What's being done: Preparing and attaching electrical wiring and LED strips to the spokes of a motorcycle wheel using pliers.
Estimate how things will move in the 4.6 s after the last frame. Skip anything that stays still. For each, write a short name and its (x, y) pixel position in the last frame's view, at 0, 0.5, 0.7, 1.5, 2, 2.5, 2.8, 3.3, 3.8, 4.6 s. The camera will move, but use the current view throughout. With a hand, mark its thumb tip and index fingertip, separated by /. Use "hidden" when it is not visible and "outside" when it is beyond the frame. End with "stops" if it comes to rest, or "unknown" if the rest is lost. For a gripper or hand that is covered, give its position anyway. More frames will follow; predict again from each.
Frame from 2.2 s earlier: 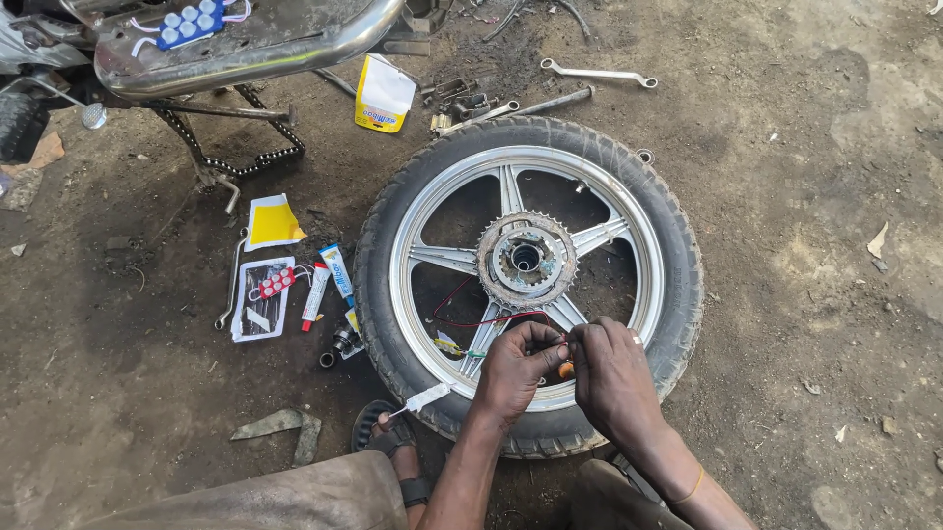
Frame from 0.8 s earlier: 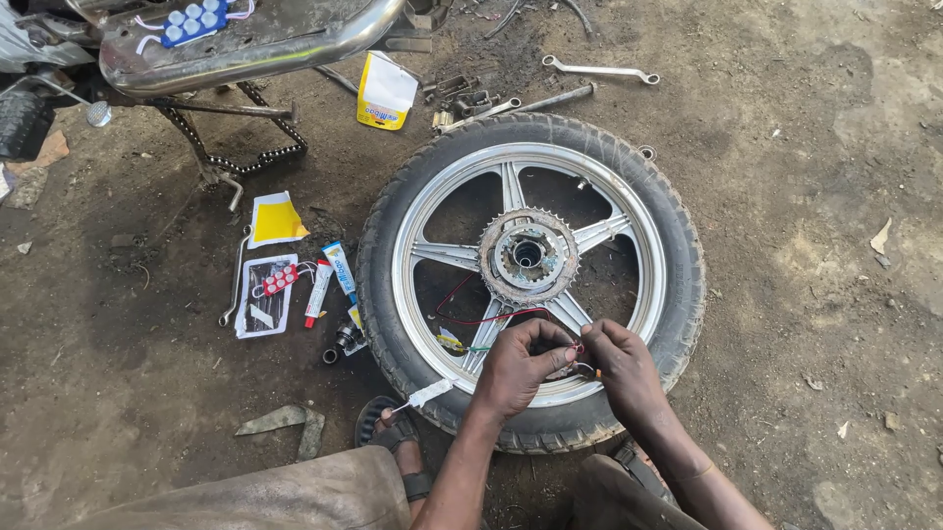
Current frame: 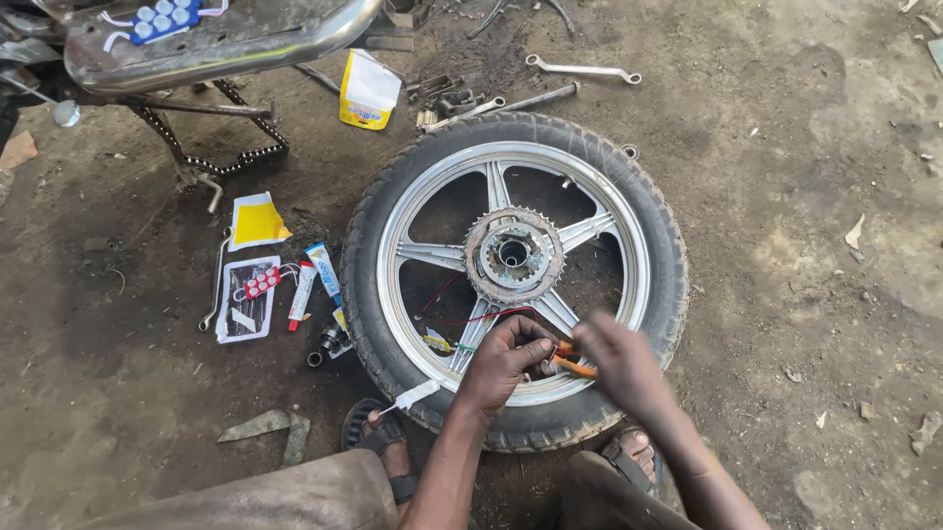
red and black electrical wire: (498, 312) (500, 311) (501, 309) (478, 318) (483, 315) (488, 314) stops
white LED strip: hidden (551, 367) (557, 361) (549, 381) (566, 387) (558, 365) hidden hidden hidden hidden
right hand: (577, 330)/(577, 350) (568, 376)/(575, 369) (579, 346)/(578, 353) (558, 342)/(561, 342) (561, 340)/(565, 340) (560, 347)/(564, 346) (567, 339)/(560, 341) (562, 339)/(561, 340) (560, 353)/(561, 343) (557, 359)/(551, 368)

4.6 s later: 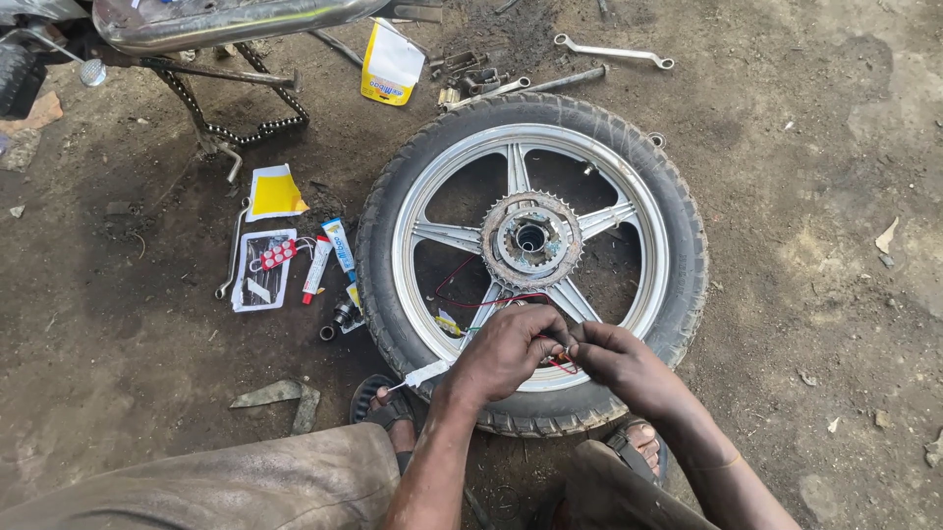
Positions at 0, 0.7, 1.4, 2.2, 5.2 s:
red and black electrical wire: (508, 299) (510, 299) (513, 299) (509, 300) (725, 337)
left hand: (560, 342)/(569, 342) (562, 355)/(563, 356) (564, 345)/(564, 345) (565, 354)/(567, 347) (437, 332)/(432, 304)
right hand: (570, 351)/(563, 359) (571, 359)/(586, 371) (570, 353)/(577, 340) (563, 369)/(567, 363) (826, 318)/(833, 333)

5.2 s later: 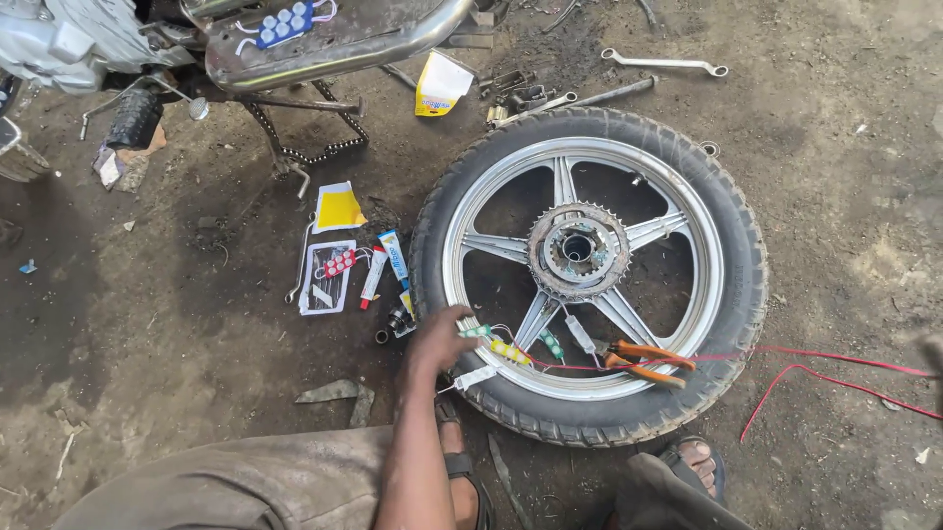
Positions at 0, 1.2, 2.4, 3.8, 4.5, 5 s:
red and black electrical wire: (781, 352) (781, 351) (736, 349) (741, 301) (719, 256) (707, 240)
green LED strip: (474, 331) (514, 321) (534, 327) stops
yellow LED strip: (508, 352) hidden (620, 350) (635, 337) (637, 330) (646, 335)
white LED strip: (581, 334) (663, 395) hidden (641, 237) (649, 231) (649, 231)
left hand: (480, 339)/(475, 312) (519, 332)/(519, 317) (604, 323)/(597, 317) (615, 310)/(614, 314) (647, 331)/(631, 298) (651, 328)/(635, 293)
right hand: (903, 335)/(912, 352) (641, 337)/(637, 335) (631, 324)/(649, 335) (654, 237)/(658, 224) (734, 280)/(743, 281) (721, 253)/(737, 251)

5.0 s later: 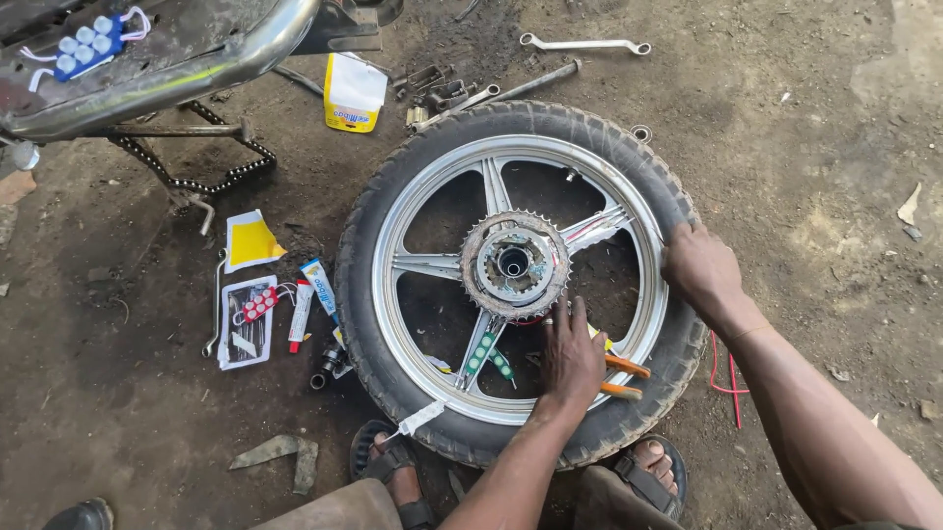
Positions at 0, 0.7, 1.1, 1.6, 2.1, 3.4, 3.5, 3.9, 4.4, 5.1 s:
red and black electrical wire: (648, 236) (613, 240) (539, 179) (513, 186) (488, 184) (825, 299) (794, 308) (674, 324) (559, 335) (561, 334)
white LED strip: (592, 231) (592, 231) (592, 231) (592, 231) (592, 231) (599, 358) (600, 373) hidden hidden hidden
left hand: (601, 340)/(581, 303) (517, 188)/(510, 167) (476, 174)/(477, 175) (452, 181)/(461, 192) (461, 186)/(468, 198) (685, 331)/(678, 325) (649, 339)/(641, 336) (554, 396)/(561, 376) (508, 377)/(507, 368) (517, 369)/(515, 368)
right hand: (664, 248)/(680, 244) (533, 177)/(513, 162) (571, 187)/(571, 176) (536, 187)/(534, 180) (507, 194)/(510, 199) (661, 332)/(665, 327) (625, 346)/(629, 341) (553, 399)/(553, 398) (522, 380)/(522, 382) (526, 371)/(530, 378)

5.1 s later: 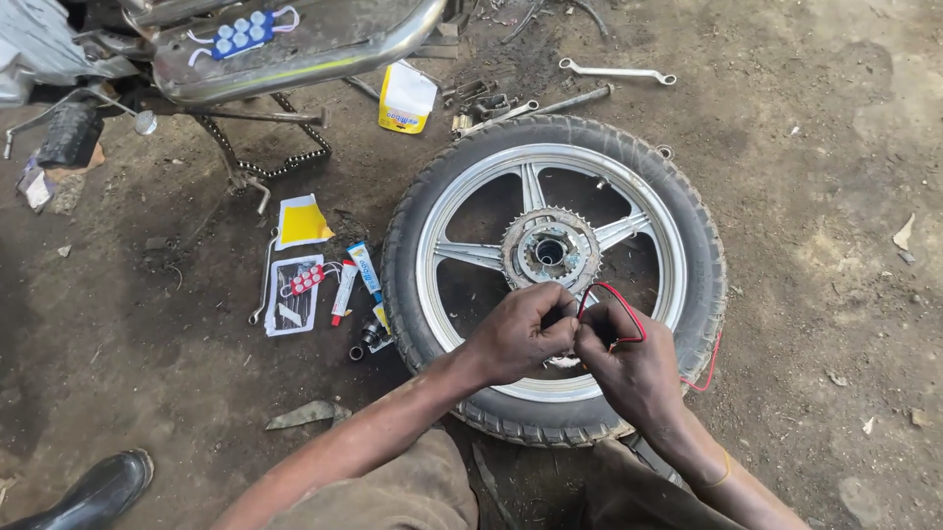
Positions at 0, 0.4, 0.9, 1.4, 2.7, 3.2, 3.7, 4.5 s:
red and black electrical wire: (613, 293) (610, 307) (628, 283) (604, 306) (587, 323) (574, 333) (601, 322) (602, 318)
left hand: (575, 319)/(571, 320) (583, 327)/(577, 326) (580, 327)/(576, 327) (564, 337)/(553, 330) (567, 337)/(567, 342) (567, 349)/(565, 355) (574, 340)/(567, 342) (579, 348)/(578, 360)
right hand: (580, 324)/(583, 331) (589, 334)/(586, 337) (580, 336)/(577, 334) (577, 342)/(581, 349) (582, 345)/(600, 350) (575, 353)/(587, 350) (582, 347)/(595, 349) (590, 339)/(581, 340)

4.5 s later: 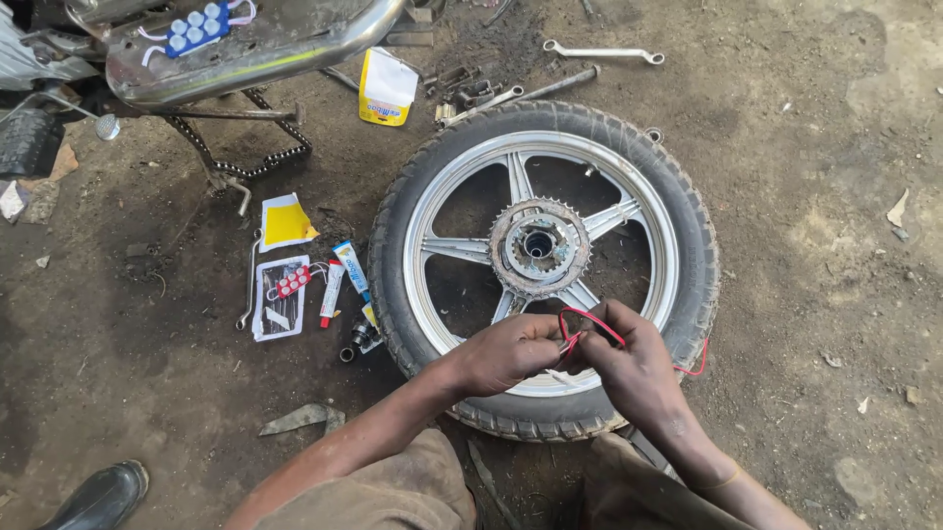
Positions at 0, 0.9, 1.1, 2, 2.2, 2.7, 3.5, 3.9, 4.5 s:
red and black electrical wire: (591, 318) (564, 290) (564, 292) (564, 313) (566, 310) (561, 305) (570, 323) (561, 309) (523, 300)
white LED strip: (560, 378) (549, 343) (552, 338) hidden hidden hidden (486, 392) (470, 366) (470, 366)
left hand: (567, 352)/(566, 364) (549, 300)/(552, 305) (551, 301)/(553, 307) (550, 307)/(547, 312) (542, 300)/(544, 310) (547, 305)/(542, 308) (505, 358)/(511, 346) (464, 322)/(465, 315) (432, 334)/(425, 355)
right hand: (580, 339)/(570, 340) (543, 310)/(547, 310) (554, 310)/(553, 310) (574, 321)/(558, 322) (568, 330)/(549, 321) (549, 314)/(549, 314) (617, 323)/(628, 323) (655, 307)/(655, 300) (625, 309)/(644, 297)

